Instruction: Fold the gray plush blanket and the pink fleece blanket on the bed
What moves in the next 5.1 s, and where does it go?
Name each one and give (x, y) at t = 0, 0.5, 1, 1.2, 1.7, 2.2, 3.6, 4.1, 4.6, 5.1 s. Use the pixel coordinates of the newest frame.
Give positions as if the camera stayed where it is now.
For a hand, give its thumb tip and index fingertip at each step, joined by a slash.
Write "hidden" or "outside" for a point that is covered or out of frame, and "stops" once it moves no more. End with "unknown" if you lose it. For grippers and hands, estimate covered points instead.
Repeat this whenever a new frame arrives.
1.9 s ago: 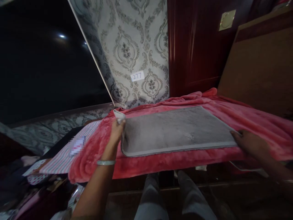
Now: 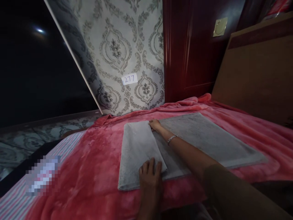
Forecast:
left hand: (155, 171)/(160, 162) (160, 170)/(165, 163) (163, 171)/(169, 163) (162, 172)/(168, 163) (156, 175)/(157, 163) (122, 185)/(127, 165) (131, 153)/(125, 147) unknown
right hand: (148, 125)/(148, 125) (148, 121)/(148, 122) (150, 121)/(151, 122) (150, 125)/(151, 120) (156, 147)/(155, 134) (158, 149)/(155, 140) (161, 140)/(155, 132) (163, 140)/(158, 131) (162, 146)/(162, 134) (165, 150)/(163, 138)

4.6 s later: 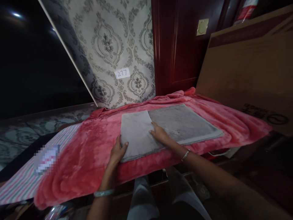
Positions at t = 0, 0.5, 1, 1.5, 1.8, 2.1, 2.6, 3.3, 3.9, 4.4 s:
gray plush blanket: (168, 128) (167, 128) (164, 129) (165, 130) (165, 132) (164, 132) (161, 128) (154, 127) (160, 127) (155, 129)
left hand: (126, 143)/(120, 135) (125, 140)/(120, 132) (142, 115)/(142, 114) (144, 111)/(145, 112) (145, 112)/(145, 113) (146, 111)/(146, 112) (146, 110)/(146, 112) (151, 125)/(150, 119) (151, 126)/(150, 121) (150, 124)/(151, 124)
right hand: (151, 131)/(151, 122) (153, 134)/(152, 125) (153, 136)/(150, 130) (155, 137)/(149, 134) (156, 138)/(151, 135) (156, 139)/(152, 135) (149, 149)/(148, 136) (201, 126)/(198, 119) (212, 127)/(217, 130) (188, 113)/(186, 111)

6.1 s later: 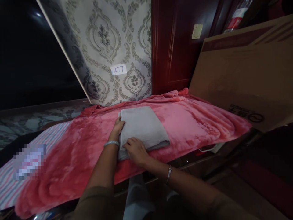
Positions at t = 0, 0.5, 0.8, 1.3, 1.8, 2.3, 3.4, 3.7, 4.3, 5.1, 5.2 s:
left hand: (126, 123)/(125, 116) (125, 126)/(120, 119) (128, 136)/(122, 127) (124, 139)/(124, 133) (123, 130)/(120, 125) (122, 122)/(121, 116) (124, 127)/(120, 121) (137, 135)/(135, 125) (135, 137)/(132, 128) (134, 139)/(128, 130) (134, 139)/(129, 130)
right hand: (126, 149)/(124, 148) (161, 155)/(154, 149) (164, 150)/(159, 143) (166, 151)/(162, 146) (163, 152)/(160, 146) (162, 154)/(156, 148) (171, 143)/(164, 142) (150, 139)/(146, 127) (149, 143)/(145, 133) (133, 128)/(129, 123) (132, 125)/(128, 120)

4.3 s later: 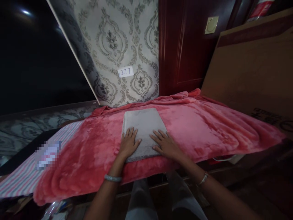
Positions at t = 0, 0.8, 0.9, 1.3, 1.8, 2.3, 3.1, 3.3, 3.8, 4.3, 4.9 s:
gray plush blanket: (144, 132) (144, 132) (144, 132) (144, 132) (144, 132) (144, 135) (141, 130) (133, 126) (141, 144) stops
left hand: (139, 140)/(137, 130) (138, 141)/(133, 132) (138, 142)/(133, 132) (137, 144)/(133, 133) (137, 144)/(134, 133) (137, 142)/(133, 133) (120, 143)/(113, 137) (104, 123)/(99, 115) (118, 129)/(120, 128) (116, 127)/(116, 128) (129, 135)/(126, 129)
right hand: (152, 147)/(149, 136) (138, 131)/(134, 124) (136, 127)/(133, 122) (131, 123)/(128, 117) (128, 120)/(127, 117) (138, 116)/(139, 114) (143, 109)/(144, 106) (151, 102)/(152, 101) (162, 131)/(161, 132) (163, 123)/(162, 126) (133, 137)/(131, 130)

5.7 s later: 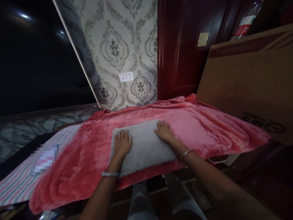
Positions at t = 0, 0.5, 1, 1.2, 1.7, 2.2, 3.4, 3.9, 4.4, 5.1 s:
right hand: (154, 130)/(156, 123) (145, 132)/(146, 125) (148, 131)/(150, 124) (148, 132)/(150, 125) (127, 138)/(124, 130) (129, 137)/(130, 130) (140, 153)/(139, 142) (166, 145)/(164, 136) (145, 147)/(142, 136) (158, 139)/(158, 131)

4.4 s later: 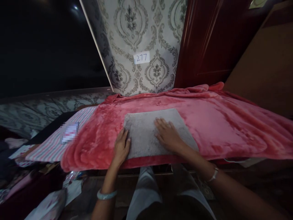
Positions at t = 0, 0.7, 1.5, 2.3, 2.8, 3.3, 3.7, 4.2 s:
left hand: (129, 138)/(129, 130) (128, 141)/(129, 132) (140, 122)/(138, 116) (141, 123)/(139, 117) (143, 126)/(139, 118) (169, 164)/(172, 149) (149, 147)/(146, 135) (139, 130)/(137, 121)
right hand: (157, 134)/(154, 123) (171, 128)/(171, 120) (149, 122)/(149, 114) (153, 124)/(151, 116) stops

